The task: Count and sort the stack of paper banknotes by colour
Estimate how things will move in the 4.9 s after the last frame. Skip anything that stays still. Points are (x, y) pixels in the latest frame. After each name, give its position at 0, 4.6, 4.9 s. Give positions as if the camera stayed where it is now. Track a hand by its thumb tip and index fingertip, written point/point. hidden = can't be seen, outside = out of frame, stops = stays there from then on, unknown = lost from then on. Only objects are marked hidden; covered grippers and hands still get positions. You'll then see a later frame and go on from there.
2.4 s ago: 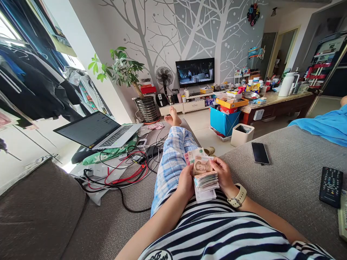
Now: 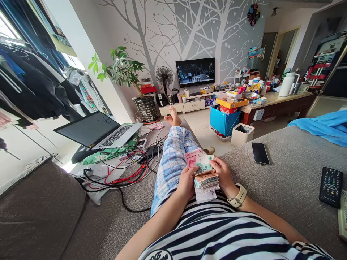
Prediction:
right hand: (210, 161)/(211, 167) (209, 155)/(201, 154) (206, 158)/(205, 159)

